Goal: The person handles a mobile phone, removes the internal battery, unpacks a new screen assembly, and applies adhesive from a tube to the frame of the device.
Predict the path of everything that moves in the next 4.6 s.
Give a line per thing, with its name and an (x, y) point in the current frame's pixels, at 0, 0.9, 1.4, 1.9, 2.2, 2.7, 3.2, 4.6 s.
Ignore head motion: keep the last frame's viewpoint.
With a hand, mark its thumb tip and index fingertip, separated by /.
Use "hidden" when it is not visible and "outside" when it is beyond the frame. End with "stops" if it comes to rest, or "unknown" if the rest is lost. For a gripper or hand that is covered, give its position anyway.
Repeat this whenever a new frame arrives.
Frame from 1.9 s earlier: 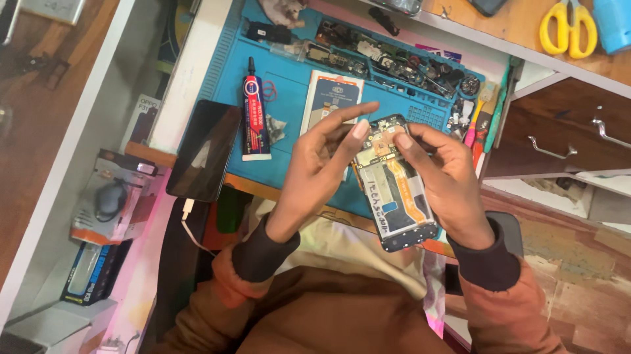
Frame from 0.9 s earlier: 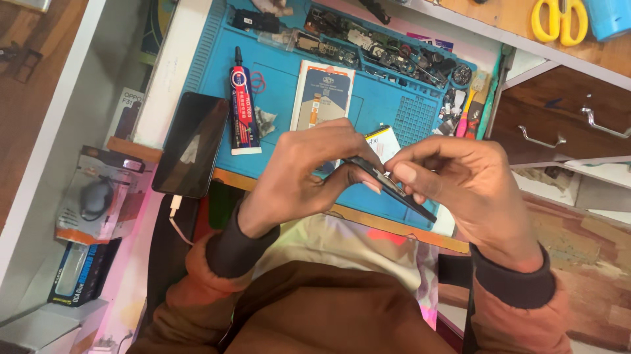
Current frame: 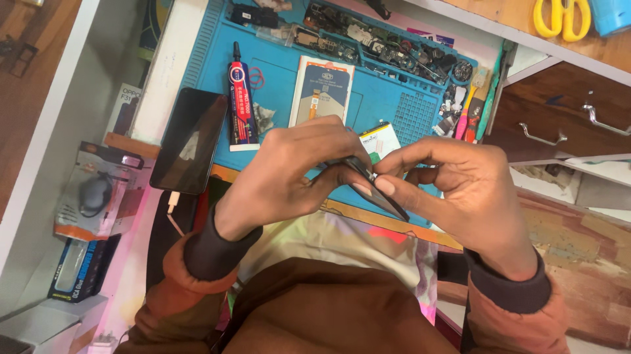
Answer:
opened phone chassis: (375, 188) (364, 191) (368, 192) (370, 195) (366, 186) (360, 169) (351, 165) (337, 206)
left hand: (355, 178)/(362, 162) (343, 179)/(348, 165) (337, 174)/(347, 166) (329, 177)/(345, 171) (328, 167)/(338, 160) (342, 130)/(334, 128) (346, 131)/(338, 121) (357, 218)/(346, 198)
right hand: (388, 185)/(383, 169) (376, 185)/(367, 169) (380, 187)/(364, 155) (382, 198)/(373, 172) (378, 184)/(366, 161) (405, 145)/(369, 147) (403, 180)/(386, 159) (361, 209)/(371, 195)

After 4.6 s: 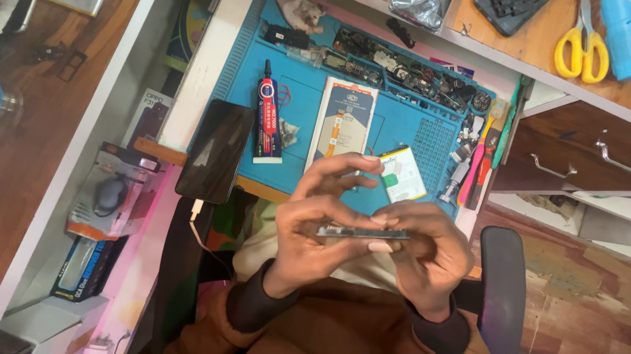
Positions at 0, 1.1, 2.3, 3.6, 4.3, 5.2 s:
opened phone chassis: (363, 233) (381, 282) (301, 169) (273, 193) (313, 212) (303, 227)
white phone battery: (401, 175) (401, 175) (430, 147) stops
red and blue glue tube: (267, 117) (267, 117) (267, 117) (358, 163) (380, 214) (392, 205)
left hand: (383, 248)/(374, 227) (384, 299)/(423, 245) (259, 119)/(298, 93) (237, 142)/(296, 130) (260, 148)/(304, 136) (242, 162)/(278, 141)
right hand: (385, 237)/(394, 223) (386, 254)/(397, 229) (425, 150)/(443, 139) (343, 163)/(343, 146) (373, 233)/(388, 199) (451, 213)/(411, 182)

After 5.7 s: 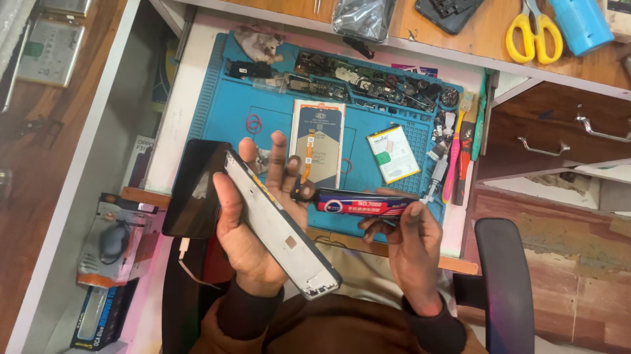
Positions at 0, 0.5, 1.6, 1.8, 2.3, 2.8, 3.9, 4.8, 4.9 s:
opened phone chassis: (281, 224) (277, 205) (315, 205) (365, 219) (371, 213) stops
red and blue glue tube: (362, 204) (334, 197) (251, 120) stops
left hand: (211, 179)/(246, 144) (217, 164)/(253, 123) (297, 153)/(280, 124) (342, 167)/(328, 129) (341, 184)/(310, 133) (346, 190)/(307, 131) (344, 190)/(305, 126) (348, 190)/(273, 122) (346, 190)/(274, 122)
right hand: (414, 204)/(380, 193) (341, 201)/(328, 185) (323, 186)/(322, 161) (381, 189)/(371, 181) (385, 180)/(401, 186) (333, 126)/(340, 117) (330, 121)/(336, 116) (338, 143)/(334, 137) (340, 146)/(336, 138)

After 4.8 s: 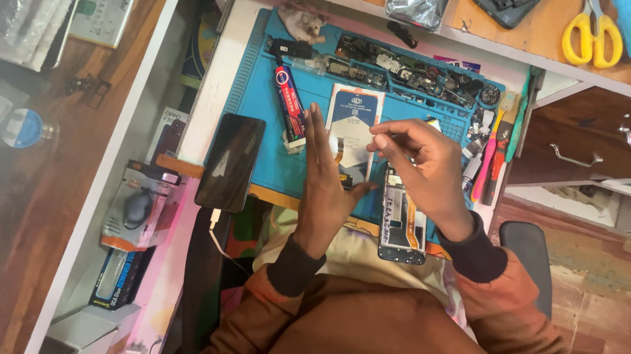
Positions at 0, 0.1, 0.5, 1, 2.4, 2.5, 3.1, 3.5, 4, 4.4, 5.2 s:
replacement screen with white packet: (351, 137) (351, 137) (351, 137) (351, 137) (351, 137) (351, 137) (351, 137) (351, 137) (351, 137) (345, 137) (364, 167)
left hand: (377, 186)/(313, 108) (376, 186)/(313, 109) (377, 189)/(314, 110) (351, 193)/(319, 138) (336, 182)/(307, 157) (340, 184)/(322, 168) (339, 177)/(330, 146) (341, 174)/(331, 141) (348, 191)/(332, 133) (345, 190)/(330, 133) (338, 161)/(335, 122)
right hand: (379, 138)/(374, 131) (382, 141)/(377, 132) (390, 139)/(384, 128) (386, 124)/(382, 115) (376, 143)/(369, 133) (378, 136)/(370, 125) (366, 133)/(371, 104) (370, 130)/(377, 101) (359, 114)/(368, 90) (360, 116)/(369, 92) (387, 144)/(391, 79)

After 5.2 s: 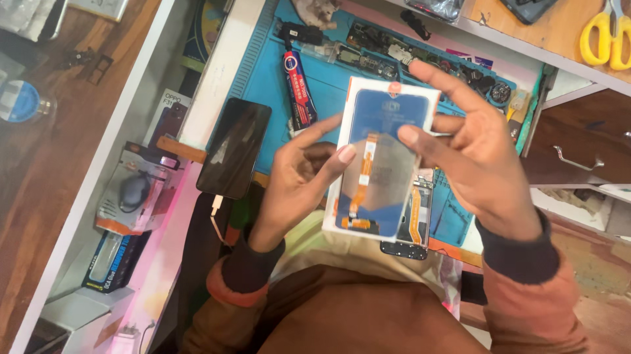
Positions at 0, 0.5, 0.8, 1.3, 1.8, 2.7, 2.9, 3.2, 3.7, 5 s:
replacement screen with white packet: (381, 159) (399, 192) (399, 197) (387, 201) (363, 206) (351, 171) (349, 171) (356, 201) (367, 205) (360, 207)
small metal blade: hidden hidden hidden hidden hidden hidden hidden hidden (468, 121) (410, 161)
left hand: (354, 152)/(352, 112) (372, 164)/(374, 166) (368, 173)/(370, 172) (371, 157)/(378, 152) (361, 155)/(377, 147) (339, 121)/(366, 118) (339, 128)/(352, 114) (357, 145)/(367, 131) (372, 146)/(382, 132) (382, 154)/(386, 147)
right hand: (407, 137)/(414, 69) (408, 165)/(412, 131) (421, 159)/(418, 138) (423, 150)/(405, 132) (395, 163)/(383, 166) (476, 157)/(482, 143) (467, 156)/(471, 145) (467, 153)/(470, 149) (476, 127)/(475, 124) (419, 176)/(423, 160)

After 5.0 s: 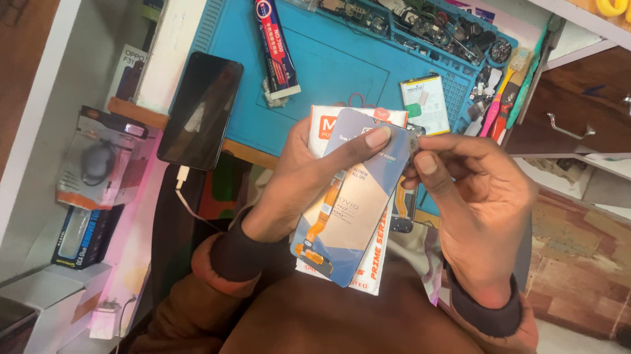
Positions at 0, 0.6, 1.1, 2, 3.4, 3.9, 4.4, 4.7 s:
small metal blade: (412, 144) (403, 151) (403, 153) (401, 158) (400, 168) (399, 172) (401, 176) (403, 178)
left hand: (380, 136)/(384, 125) (381, 143)/(377, 135) (380, 143)/(372, 137) (380, 147)/(375, 140) (380, 151)/(373, 142) (384, 156)/(377, 145) (389, 158)/(383, 147) (384, 154)/(377, 143)
right hand: (422, 162)/(427, 142) (419, 165)/(434, 149) (420, 170)/(425, 151) (422, 176)/(424, 155) (426, 183)/(423, 166) (425, 187)/(423, 168) stops

